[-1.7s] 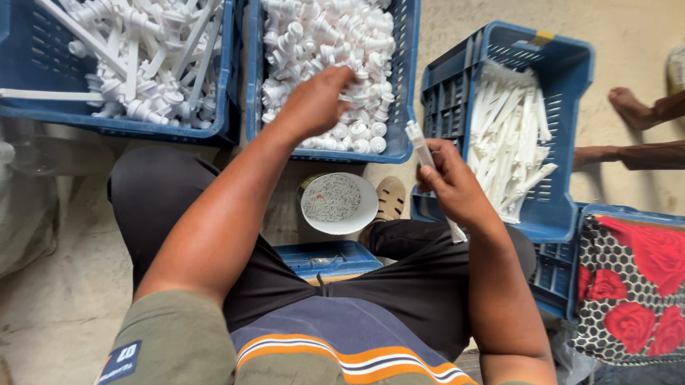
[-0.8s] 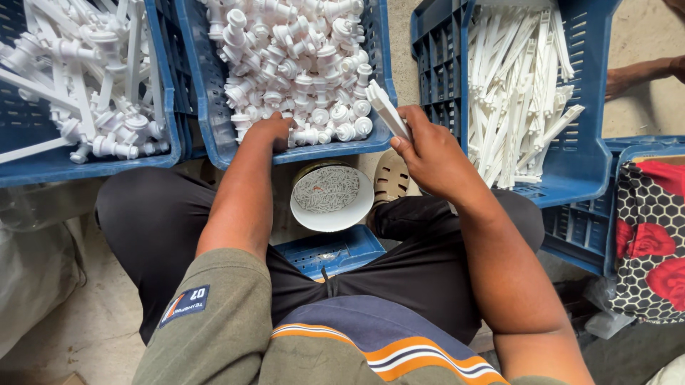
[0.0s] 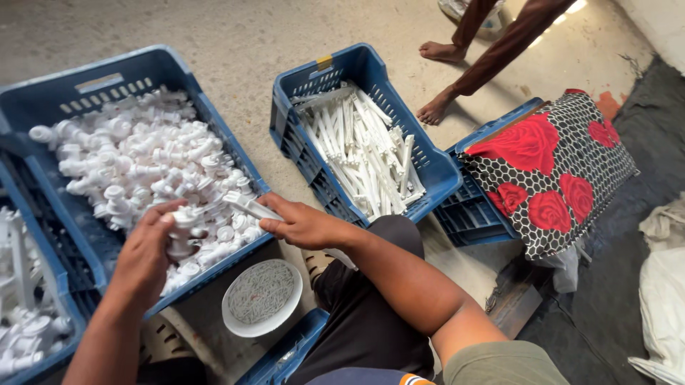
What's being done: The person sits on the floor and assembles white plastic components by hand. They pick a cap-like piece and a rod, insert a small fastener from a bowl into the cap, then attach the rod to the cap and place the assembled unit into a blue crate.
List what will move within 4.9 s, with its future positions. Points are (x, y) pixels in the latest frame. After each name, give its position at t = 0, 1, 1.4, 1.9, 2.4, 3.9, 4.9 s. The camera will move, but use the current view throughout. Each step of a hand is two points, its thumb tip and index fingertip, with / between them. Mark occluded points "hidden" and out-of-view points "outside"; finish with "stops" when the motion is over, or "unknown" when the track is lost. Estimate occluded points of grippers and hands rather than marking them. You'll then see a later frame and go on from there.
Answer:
long white plastic rod: (291, 227) (283, 236) (288, 232) (287, 231) (309, 230) (307, 236) (299, 237)
white plastic cap piece: (184, 227) (198, 220) (201, 220) (216, 220) (223, 211) (220, 211) (225, 222)
left hand: (169, 218)/(184, 207) (214, 221)/(205, 198) (223, 220)/(208, 203) (229, 229)/(224, 205) (241, 226)/(229, 196) (226, 212)/(233, 198) (238, 229)/(239, 207)
right hand: (261, 221)/(256, 206) (255, 235)/(251, 223) (259, 227)/(255, 217) (262, 227)/(257, 217) (278, 214)/(272, 209) (279, 216)/(273, 216) (270, 234)/(266, 215)

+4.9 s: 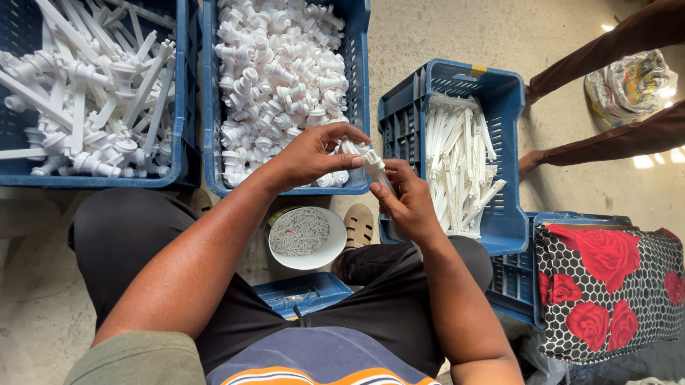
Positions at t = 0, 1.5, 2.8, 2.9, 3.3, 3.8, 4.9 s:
long white plastic rod: (395, 201) (398, 204) (403, 212) (403, 213) (404, 211) (399, 212) (395, 203)
white plastic cap piece: (351, 151) (362, 158) (365, 161) (365, 161) (366, 161) (369, 163) (375, 162)
left hand: (362, 163)/(366, 145) (372, 170)/(363, 145) (375, 170)/(365, 145) (375, 171)/(365, 147) (373, 172)/(367, 152) (370, 174)/(368, 154) (368, 163)/(367, 145)
right hand: (373, 184)/(377, 166) (375, 182)/(376, 149) (373, 176)/(376, 152) (372, 177)/(376, 151) (373, 177)/(385, 166) (374, 180)/(385, 172) (313, 229)/(307, 224)

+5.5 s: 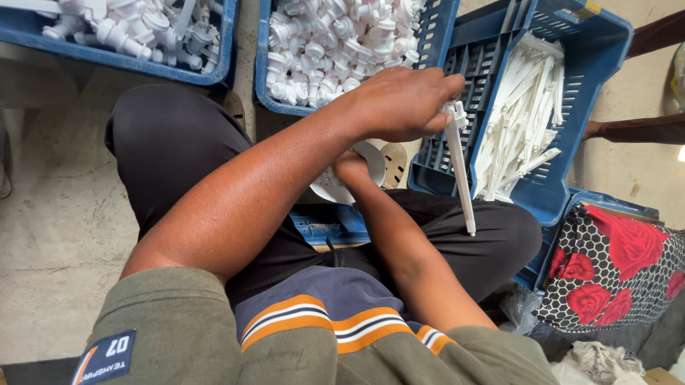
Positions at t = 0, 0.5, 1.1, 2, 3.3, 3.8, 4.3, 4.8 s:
long white plastic rod: (460, 169) (462, 177) (455, 162) (467, 161) (476, 161) (444, 64) hidden hidden
white plastic cap piece: (451, 112) (451, 116) (447, 113) (454, 120) (456, 126) outside hidden hidden
small fastener pin: hidden (464, 162) (456, 126) hidden hidden hidden hidden hidden
left hand: (443, 119)/(447, 95) (447, 127)/(446, 100) (446, 127)/(440, 100) (449, 132)/(444, 103) (443, 142)/(473, 111) (357, 21)/outside outside outside
right hand: (330, 155)/(331, 146) (477, 172)/(478, 161) (456, 126)/(463, 129) (453, 130)/(448, 120) (454, 134)/(467, 137) (468, 125)/(510, 91) (503, 117)/(510, 102) (483, 145)/(489, 125)

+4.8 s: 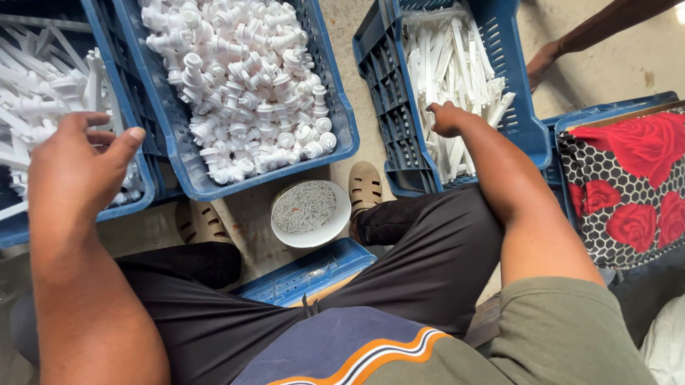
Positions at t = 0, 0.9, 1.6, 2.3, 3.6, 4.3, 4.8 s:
long white plastic rod: hidden (528, 22) (351, 83) (413, 136) (378, 197) (362, 194) (366, 204)
white plastic cap piece: hidden hidden hidden hidden (310, 133) (304, 149) (307, 153)
left hand: (140, 134)/(97, 121) (252, 149)/(247, 140) (262, 177)/(266, 157) (262, 153)/(258, 135) (305, 147)/(315, 112) (311, 161)/(311, 135) (315, 162)/(308, 137)
right hand: (430, 133)/(428, 112) (579, 69)/(583, 62) (414, 125)/(431, 104) (420, 105)/(433, 92) (323, 148)/(327, 126) (318, 169)/(325, 137) (316, 165)/(327, 145)

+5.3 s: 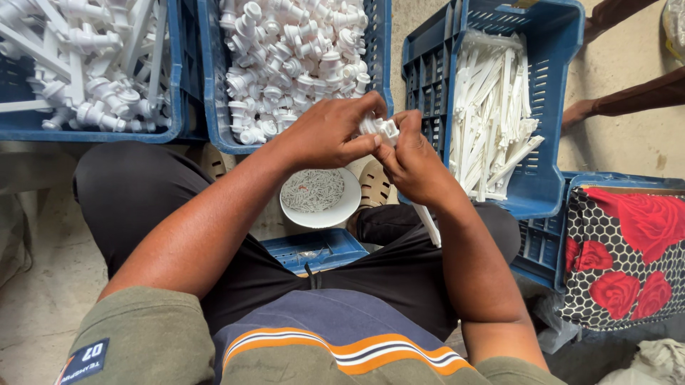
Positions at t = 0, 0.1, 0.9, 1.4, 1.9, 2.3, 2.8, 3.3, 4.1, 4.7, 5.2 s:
long white plastic rod: (413, 187) (413, 188) (409, 185) (398, 175) (399, 175) (401, 174) (402, 171) (403, 171) (403, 175) (400, 183) (398, 179)
white plastic cap piece: (370, 127) (371, 127) (370, 125) (375, 125) (378, 120) (380, 118) (385, 115) (386, 117) (384, 121) (374, 126) (378, 126)
left hand: (377, 141)/(378, 114) (377, 140)/(377, 115) (376, 139)/(379, 115) (373, 138)/(378, 115) (372, 134)/(378, 108) (373, 132)/(383, 106) (380, 130)/(386, 104) (381, 131)/(387, 103) (378, 137)/(389, 109) (374, 145)/(375, 115) (376, 145)/(378, 111)
right hand: (373, 143)/(396, 124) (372, 148)/(397, 126) (356, 153)/(392, 122) (349, 207)/(345, 202) (319, 202)/(314, 199) (320, 183)/(315, 176) (314, 203)/(312, 193) (307, 200)/(308, 187) (327, 205)/(316, 207) (374, 144)/(383, 140) (373, 138)/(378, 137)

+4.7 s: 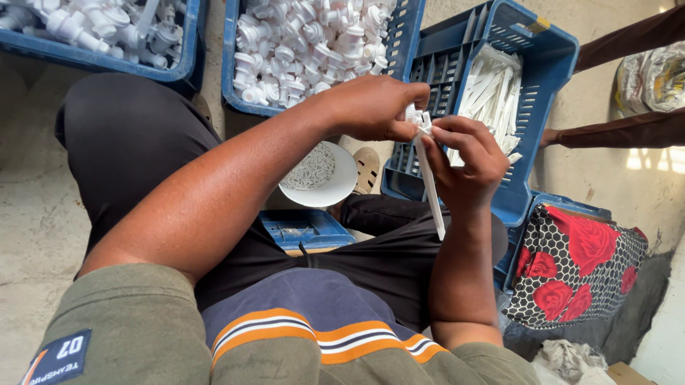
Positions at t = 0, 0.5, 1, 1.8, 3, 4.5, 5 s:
long white plastic rod: (429, 179) (429, 174) (429, 173) (439, 164) outside hidden hidden
white plastic cap piece: (415, 117) (420, 117) (423, 120) (424, 127) outside hidden hidden
left hand: (413, 136)/(416, 105) (416, 136)/(422, 102) (426, 142)/(422, 104) (416, 145)/(424, 115) outside (356, 63)/(333, 39) (454, 143)/(500, 73)
right hand: (423, 135)/(437, 133) (422, 128)/(431, 129) (417, 136)/(432, 122) (418, 144)/(429, 131) (490, 140)/(543, 105) (471, 194)/(488, 186) (460, 212)/(457, 194)

